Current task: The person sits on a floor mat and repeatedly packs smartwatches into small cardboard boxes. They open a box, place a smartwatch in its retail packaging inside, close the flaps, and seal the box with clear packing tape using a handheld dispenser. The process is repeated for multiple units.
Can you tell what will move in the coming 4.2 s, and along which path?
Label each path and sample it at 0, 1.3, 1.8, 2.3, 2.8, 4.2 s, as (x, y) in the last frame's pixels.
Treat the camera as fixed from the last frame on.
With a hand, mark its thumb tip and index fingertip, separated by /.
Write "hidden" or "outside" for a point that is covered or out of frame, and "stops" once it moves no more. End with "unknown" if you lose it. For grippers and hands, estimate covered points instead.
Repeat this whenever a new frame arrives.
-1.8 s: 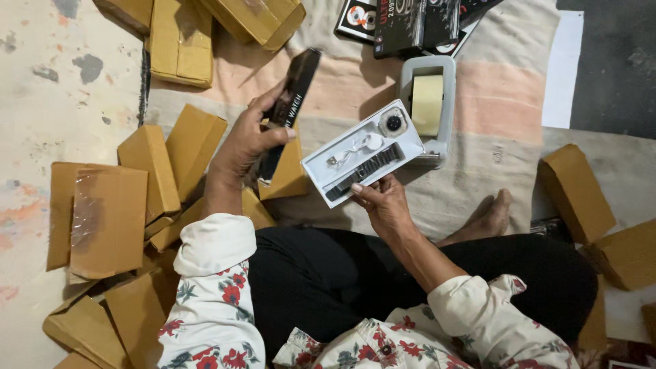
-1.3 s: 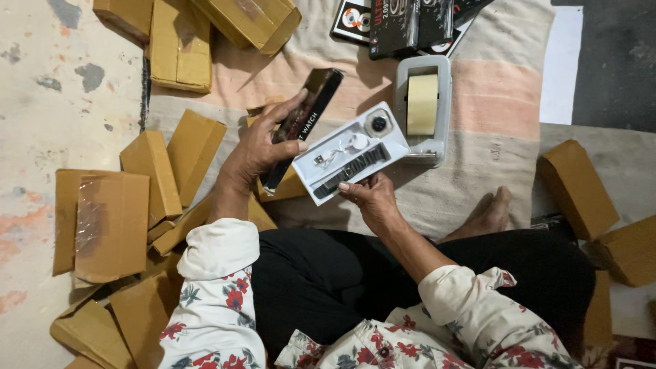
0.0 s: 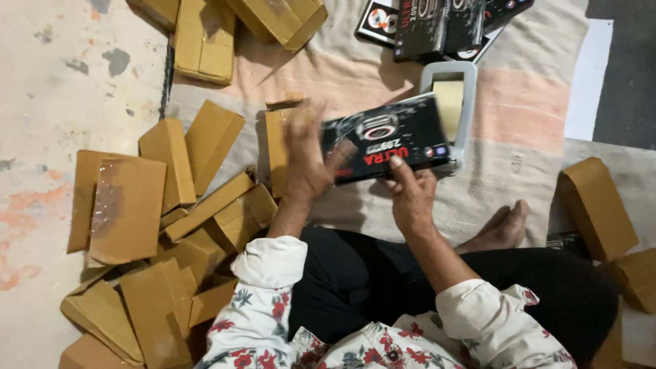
black ULTRA smartwatch box: (385, 139) (456, 104) (469, 104) (446, 109) (446, 109) (404, 123)
small brown cardboard box: (279, 150) (350, 168) (347, 169) (325, 171) (342, 185) (338, 190)
left hand: (350, 146)/(322, 104) (336, 116)/(340, 105) (378, 147)/(349, 134) (371, 146)/(366, 136) (362, 170)/(369, 136) (334, 139)/(343, 136)
right hand: (397, 158)/(394, 162) (447, 137)/(459, 127) (466, 139)/(475, 142) (451, 139)/(456, 133) (449, 140)/(456, 136) (412, 151)/(421, 139)

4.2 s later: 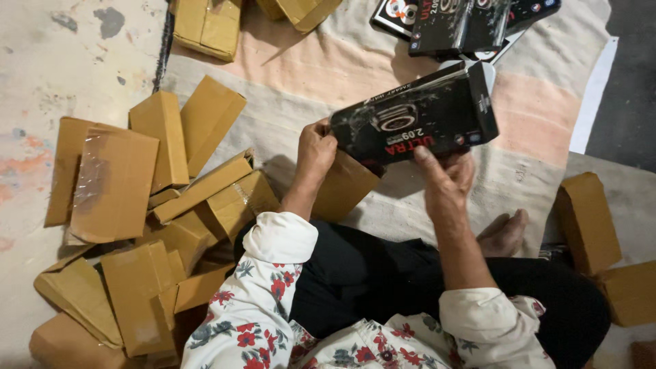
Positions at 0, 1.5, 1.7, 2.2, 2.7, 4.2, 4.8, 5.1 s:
black ULTRA smartwatch box: (414, 116) (417, 118) (426, 114) (412, 113) (408, 129) hidden hidden hidden
small brown cardboard box: (343, 184) (350, 191) (351, 191) (341, 187) (344, 191) (348, 176) (374, 194) (375, 191)
left hand: (338, 128)/(346, 125) (369, 147)/(365, 144) (369, 152)/(362, 147) (340, 130)/(348, 133) (343, 127)/(342, 140) (335, 149)/(327, 130) (365, 136)/(358, 136) (367, 135)/(364, 140)
right hand: (420, 147)/(430, 135) (418, 146)/(446, 98) (430, 141)/(461, 97) (412, 148)/(439, 116) (411, 157)/(429, 123) (366, 199)/(360, 173) (408, 147)/(407, 136) (409, 151)/(428, 130)

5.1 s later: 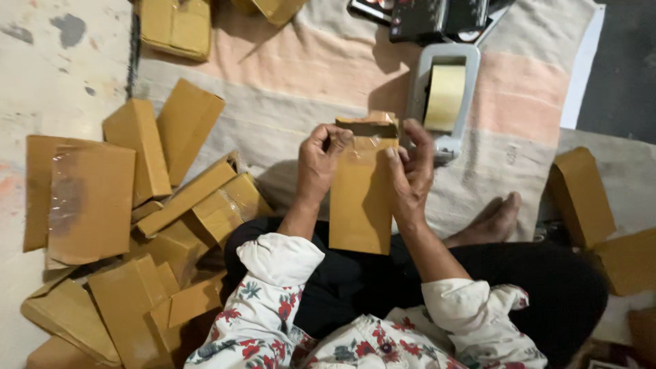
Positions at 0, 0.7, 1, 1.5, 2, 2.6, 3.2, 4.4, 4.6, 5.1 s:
small brown cardboard box: (362, 191) (363, 196) (365, 198) (370, 202) (354, 214) (345, 161) (348, 163) (350, 165) (352, 169) (349, 140)
strip of clear tape: hidden hidden hidden hidden hidden (453, 131) (438, 150) (422, 191) (419, 182) (366, 161)
left hand: (350, 134)/(347, 138) (350, 133)/(350, 139) (355, 150)/(354, 145) (372, 154)/(361, 140) (393, 192)/(387, 151) (394, 169)/(419, 124) (392, 152)/(413, 121) (398, 153)/(413, 120) (393, 153)/(380, 87) (358, 140)/(328, 126)
right hand: (393, 148)/(411, 125) (399, 148)/(409, 136) (413, 151)/(390, 138) (376, 165)/(385, 153) (451, 156)/(462, 160) (451, 135)/(451, 145) (444, 162)/(439, 174) (426, 182)/(430, 192) (425, 176)/(421, 186) (377, 163)/(377, 173)

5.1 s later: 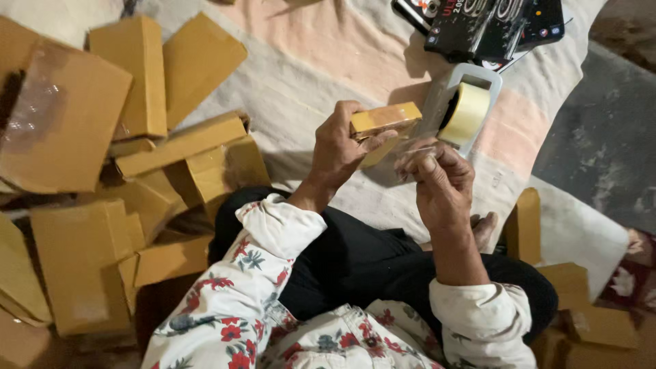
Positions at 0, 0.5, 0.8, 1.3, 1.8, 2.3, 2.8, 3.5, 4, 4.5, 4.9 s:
small brown cardboard box: (383, 129) (382, 130) (384, 127) (385, 128) (382, 125) (384, 126) (383, 130) (388, 134) (356, 115) (362, 109) (357, 106)
strip of clear tape: (412, 156) (397, 135) (393, 129) (389, 129) (390, 130) (387, 127) (383, 137) (387, 141) (325, 84) hidden hidden
left hand: (394, 132)/(363, 108) (385, 139)/(362, 120) (382, 134)/(361, 117) (387, 138)/(361, 120) (387, 139)/(358, 117) (384, 138)/(364, 118) (365, 147)/(397, 121) (371, 150)/(387, 107) (341, 97)/(314, 95) (342, 82)/(330, 60) (341, 52)/(325, 60)
right hand: (427, 160)/(418, 170) (410, 135)/(404, 143) (402, 128)/(399, 145) (394, 134)/(392, 148) (396, 136)/(399, 155) (389, 132)/(395, 153) (381, 145)/(388, 161) (380, 159)/(381, 163) (376, 149)/(402, 141) (375, 99)/(404, 80) (387, 82)/(401, 88)

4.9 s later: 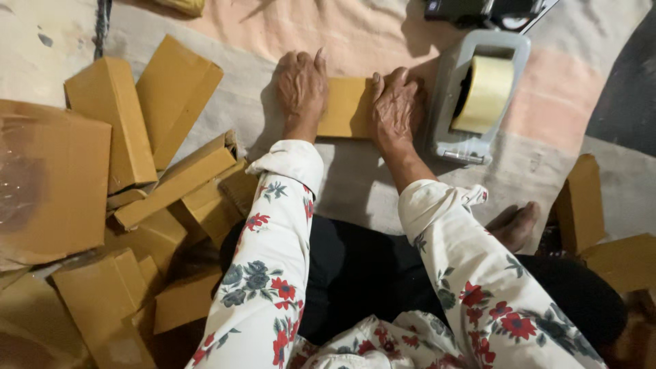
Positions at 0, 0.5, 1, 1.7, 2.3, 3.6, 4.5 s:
small brown cardboard box: (348, 107) (350, 104) (351, 106) (353, 121) (354, 125) (352, 129) (345, 132)
left hand: (322, 52)/(307, 63) (346, 85)/(309, 69) (351, 81)/(316, 81) (355, 100)/(323, 104) (350, 100)/(326, 103) (351, 100)/(325, 103) (336, 155)/(324, 101)
right hand: (376, 76)/(393, 79) (354, 96)/(384, 75) (359, 78)/(384, 81) (365, 101)/(386, 103) (367, 101)/(381, 105) (361, 101)/(378, 103) (339, 163)/(347, 114)

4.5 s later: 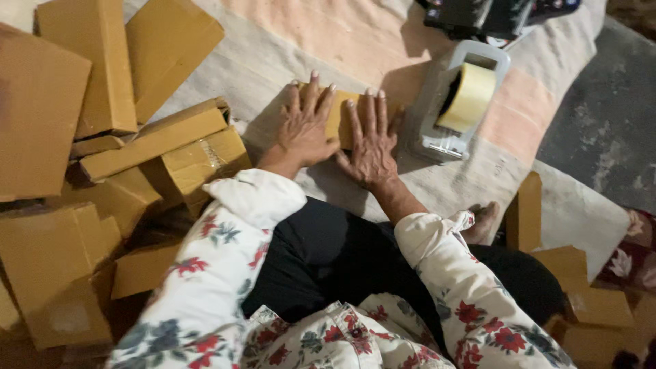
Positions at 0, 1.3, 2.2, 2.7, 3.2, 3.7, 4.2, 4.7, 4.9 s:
small brown cardboard box: (345, 117) (346, 94) (354, 103) (357, 101) (361, 107) (354, 81) (354, 73) (352, 97) (356, 122)
left hand: (331, 139)/(329, 84) (337, 83)/(326, 55) (342, 86)/(341, 64) (360, 110)/(345, 59) (331, 131)/(355, 73) (343, 65)/(317, 29) (326, 45)/(314, 42) (331, 66)/(305, 90) (322, 96)/(296, 112)
right hand: (334, 145)/(351, 98) (344, 87)/(373, 50) (346, 84)/(359, 71) (357, 103)/(391, 68) (364, 125)/(378, 83) (359, 65)/(382, 46) (374, 67)/(405, 49) (364, 115)/(405, 104) (413, 108)/(412, 117)

